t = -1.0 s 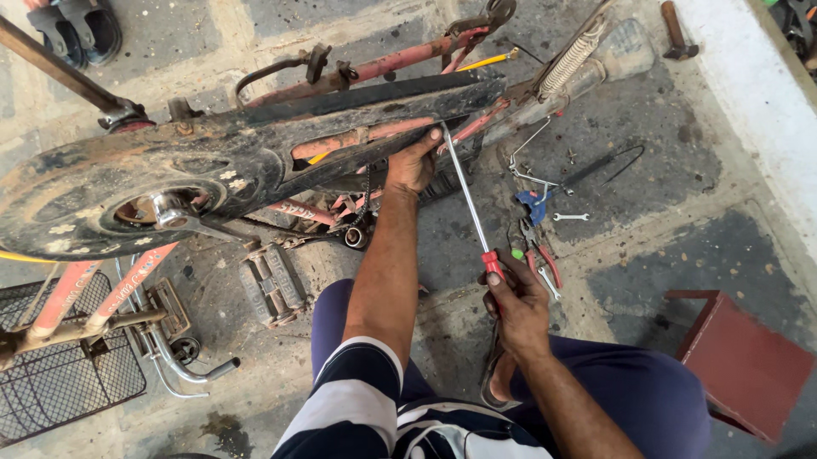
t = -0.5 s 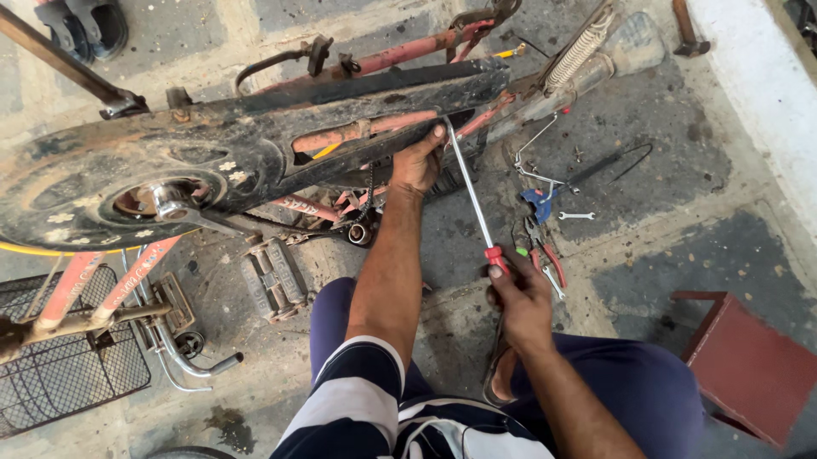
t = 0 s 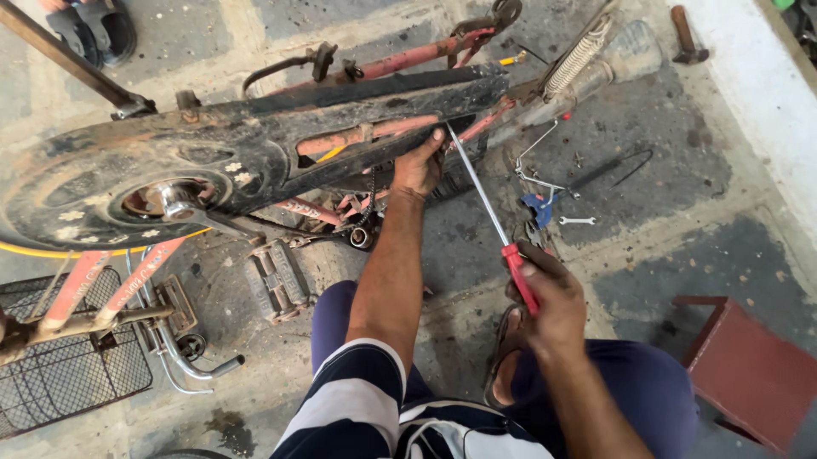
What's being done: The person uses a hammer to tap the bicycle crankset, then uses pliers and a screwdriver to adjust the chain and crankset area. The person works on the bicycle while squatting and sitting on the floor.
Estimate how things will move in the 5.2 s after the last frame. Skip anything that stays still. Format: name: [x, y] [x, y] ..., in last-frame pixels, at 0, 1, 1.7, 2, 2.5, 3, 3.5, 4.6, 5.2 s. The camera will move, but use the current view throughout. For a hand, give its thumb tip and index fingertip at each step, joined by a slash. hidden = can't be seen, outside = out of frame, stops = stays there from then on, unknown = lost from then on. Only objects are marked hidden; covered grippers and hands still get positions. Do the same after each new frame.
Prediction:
left hand: [439, 133]/[432, 120] [437, 133]/[429, 115] [432, 132]/[426, 115] [433, 131]/[427, 115] [432, 129]/[427, 116] [432, 127]/[426, 112] [428, 146]/[422, 120] [396, 96]/[421, 86] [395, 103]/[423, 90]
right hand: [507, 271]/[516, 244] [518, 268]/[524, 247] [510, 275]/[516, 250] [517, 272]/[524, 248] [516, 270]/[520, 248] [511, 272]/[513, 246] [523, 265]/[525, 243] [522, 279]/[527, 258] [530, 274]/[522, 261]

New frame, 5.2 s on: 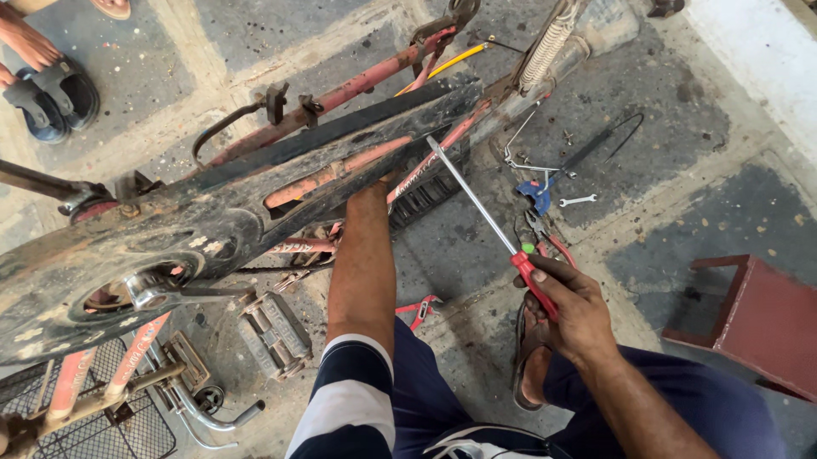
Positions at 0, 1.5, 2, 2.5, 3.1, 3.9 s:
left hand: [366, 122]/[392, 102] [367, 114]/[392, 103] [374, 110]/[393, 99] [366, 109]/[389, 95] [370, 110]/[399, 95] [349, 135]/[381, 99]
right hand: [537, 274]/[527, 259] [533, 278]/[521, 266] [523, 284]/[527, 262] [525, 285]/[522, 258] [528, 279]/[534, 246] [531, 279]/[530, 246]

